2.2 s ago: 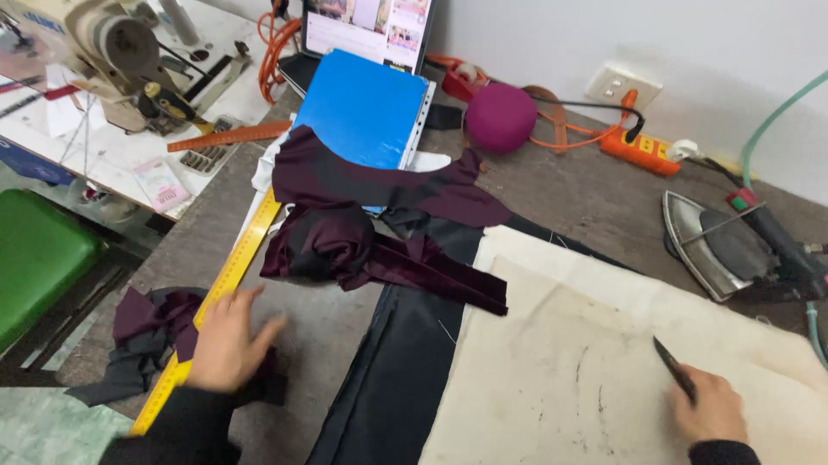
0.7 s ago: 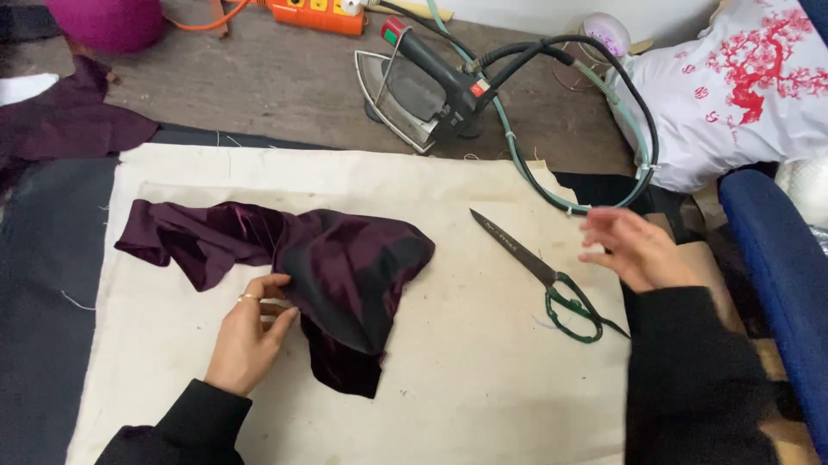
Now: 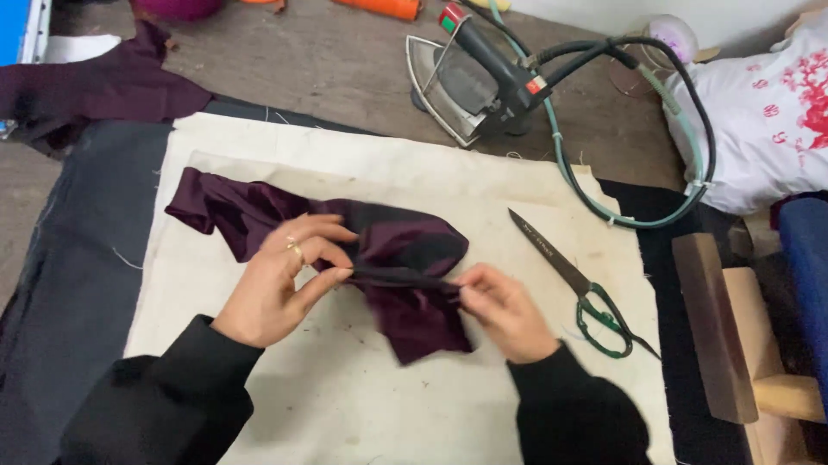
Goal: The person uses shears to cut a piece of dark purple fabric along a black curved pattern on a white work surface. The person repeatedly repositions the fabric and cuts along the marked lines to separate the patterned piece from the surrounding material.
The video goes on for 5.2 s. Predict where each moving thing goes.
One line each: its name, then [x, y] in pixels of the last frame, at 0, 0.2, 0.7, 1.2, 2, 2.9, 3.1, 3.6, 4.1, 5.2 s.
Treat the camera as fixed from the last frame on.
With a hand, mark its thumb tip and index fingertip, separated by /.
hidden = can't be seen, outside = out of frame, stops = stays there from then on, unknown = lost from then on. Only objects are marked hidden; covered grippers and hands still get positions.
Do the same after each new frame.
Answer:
purple fabric with two black curves: [362, 258] [397, 294] [374, 272] [399, 174] [400, 267] [361, 313] [353, 320] [380, 311] [420, 300] [389, 294]
left hand: [348, 269]/[348, 266] [364, 237]/[366, 243] [283, 220]/[289, 196] [33, 217]/[70, 151] [162, 333]/[167, 319] [115, 439]/[139, 419] [176, 428]/[162, 401] [360, 211]/[360, 208] [487, 153]/[506, 123] [389, 355]/[395, 304]
right hand: [460, 290]/[452, 283] [498, 242]/[479, 249] [495, 278]/[493, 263] [709, 225]/[724, 216] [646, 276]/[638, 254] [609, 343]/[591, 318] [545, 255]/[536, 242] [496, 200]/[495, 195] [492, 203]/[506, 186] [626, 296]/[621, 286]

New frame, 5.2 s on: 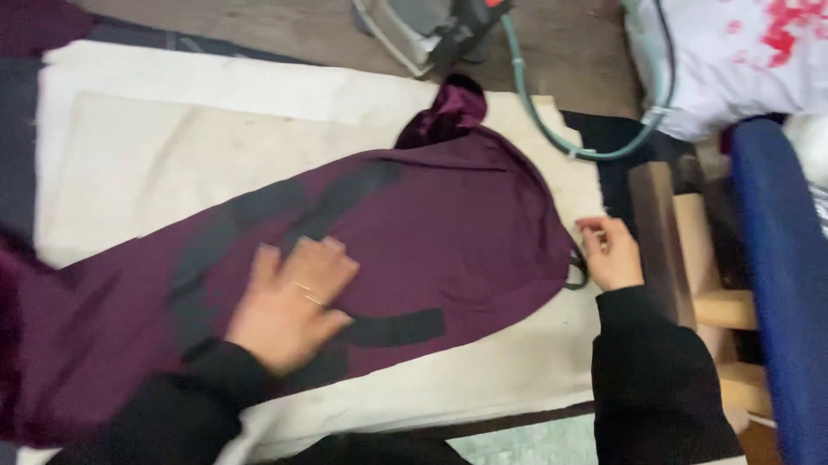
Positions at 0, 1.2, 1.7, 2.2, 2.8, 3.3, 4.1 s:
purple fabric with two black curves: [330, 252] [265, 304] [265, 304] [265, 304] [271, 317] stops
green-handled shears: [576, 265] [598, 396] outside outside outside stops
left hand: [343, 314]/[344, 260] [168, 270]/[150, 216] [239, 377]/[271, 339] [260, 415]/[292, 388] [265, 412]/[298, 387] stops
right hand: [583, 231]/[578, 222] [617, 347]/[621, 336] outside outside outside outside outside

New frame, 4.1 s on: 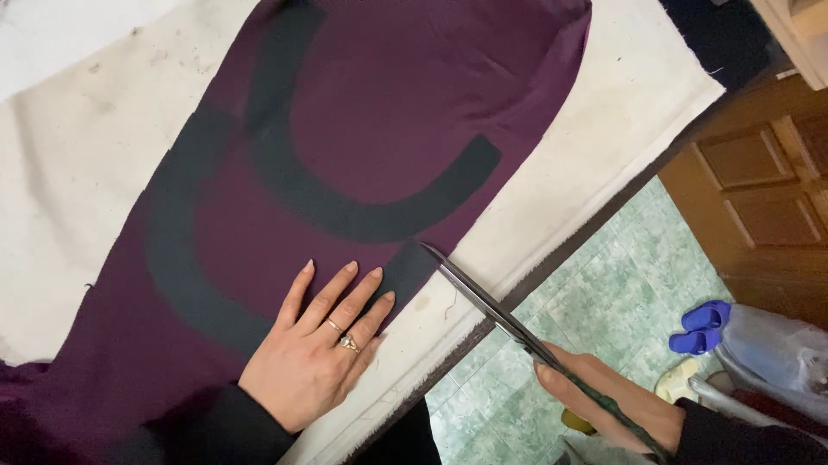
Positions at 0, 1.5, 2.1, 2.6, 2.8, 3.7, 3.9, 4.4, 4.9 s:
purple fabric with two black curves: [291, 211] [282, 210] [277, 208] [253, 176] [269, 167] [268, 219] [276, 220] [291, 233] [307, 238]
green-handled shears: [536, 346] [533, 342] [532, 341] [585, 306] [596, 271] [556, 173] [552, 158] [503, 118] [502, 124]
left hand: [381, 341]/[394, 295] [381, 341]/[394, 295] [379, 342]/[392, 295] [436, 310]/[437, 278] [449, 281]/[447, 239] [443, 308]/[435, 286] [428, 287]/[421, 285] [431, 276]/[422, 270] [438, 278]/[425, 269]
right hand: [546, 375]/[521, 349] [530, 363]/[526, 382] [523, 361]/[555, 380] [615, 346]/[600, 329] [611, 300]/[626, 318] [579, 189]/[601, 182] [582, 158]/[596, 166] [530, 111]/[558, 99] [527, 128]/[546, 116]

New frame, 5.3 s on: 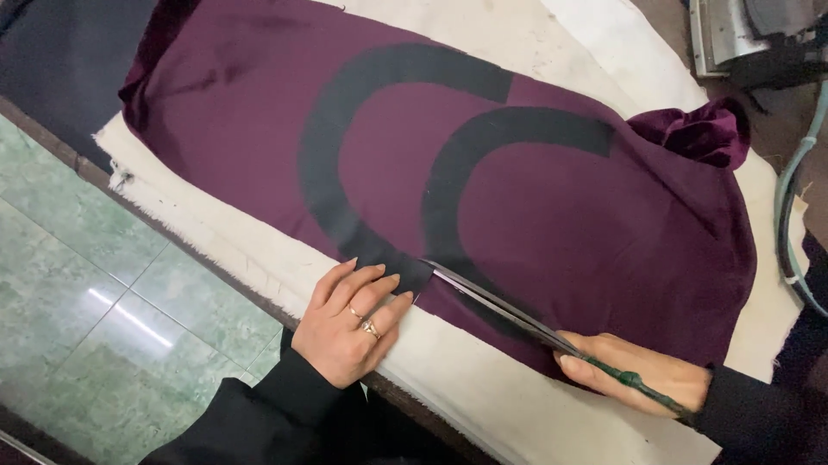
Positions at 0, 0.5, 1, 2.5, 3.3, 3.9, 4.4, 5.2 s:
purple fabric with two black curves: [433, 178] [433, 179] [435, 180] [429, 179] [422, 169] [423, 170] [424, 168] [426, 162]
green-handled shears: [554, 338] [551, 341] [542, 337] [517, 331] [493, 331] [482, 335] [466, 334] [449, 332]
left hand: [400, 311]/[409, 295] [401, 312]/[409, 295] [400, 313]/[408, 296] [324, 259]/[341, 238] [322, 258]/[339, 235] [321, 254]/[338, 232] [320, 255]/[337, 231] [278, 207]/[306, 182]
right hand: [558, 361]/[560, 382] [550, 365]/[576, 381] [542, 362]/[562, 375] [512, 354]/[542, 368] [489, 353]/[506, 372] [477, 356]/[489, 376] [457, 350]/[477, 376] [438, 350]/[453, 374]

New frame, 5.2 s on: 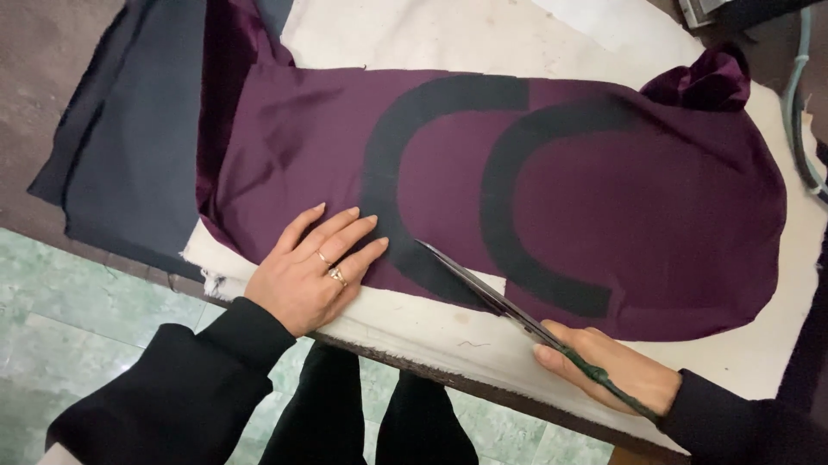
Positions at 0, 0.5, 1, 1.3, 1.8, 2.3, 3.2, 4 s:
purple fabric with two black curves: [485, 191] [486, 189] [485, 188] [483, 187] [485, 185] [489, 187] [484, 172] [476, 164]
green-handled shears: [537, 331] [528, 333] [520, 338] [516, 340] [502, 342] [501, 346] [467, 352] [439, 352]
left hand: [361, 269]/[384, 241] [364, 270]/[386, 244] [363, 270]/[386, 244] [363, 269]/[385, 244] [360, 266]/[384, 242] [358, 269]/[386, 243] [340, 230]/[369, 213] [341, 230]/[369, 210]
right hand: [534, 350]/[551, 367] [524, 351]/[531, 371] [517, 358]/[533, 377] [511, 359]/[537, 384] [493, 357]/[512, 382] [488, 354]/[501, 381] [456, 363]/[468, 397] [422, 360]/[426, 395]

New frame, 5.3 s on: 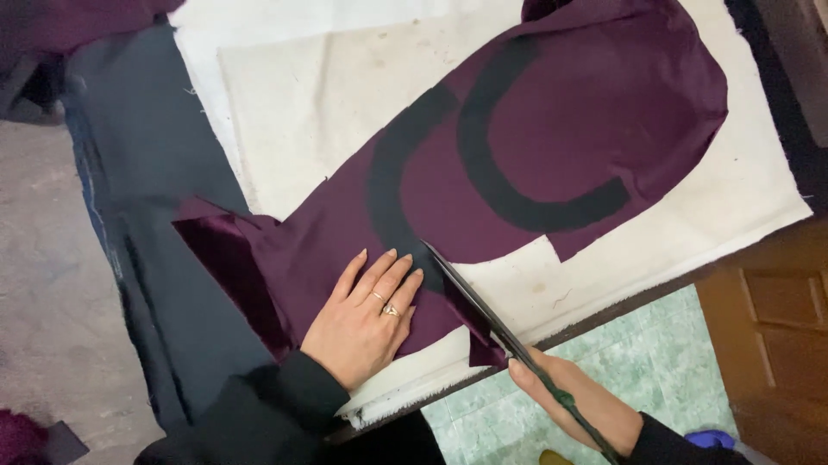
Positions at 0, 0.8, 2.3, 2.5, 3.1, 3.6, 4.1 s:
purple fabric with two black curves: [463, 181] [464, 185] [461, 180] [460, 180] [454, 179] [451, 185] [448, 186]
green-handled shears: [517, 349] [510, 364] [471, 333] [465, 331] [443, 337] [432, 340] [422, 340]
left hand: [415, 307]/[421, 271] [398, 299]/[406, 264] [374, 256]/[393, 228] [373, 256]/[393, 227] [373, 257]/[390, 226] [366, 247]/[384, 216] [355, 222]/[381, 197]
right hand: [507, 360]/[481, 338] [500, 367]/[476, 339] [450, 333]/[435, 310] [447, 335]/[440, 336] [419, 329]/[407, 326] [412, 329]/[403, 338] [403, 329]/[385, 348]

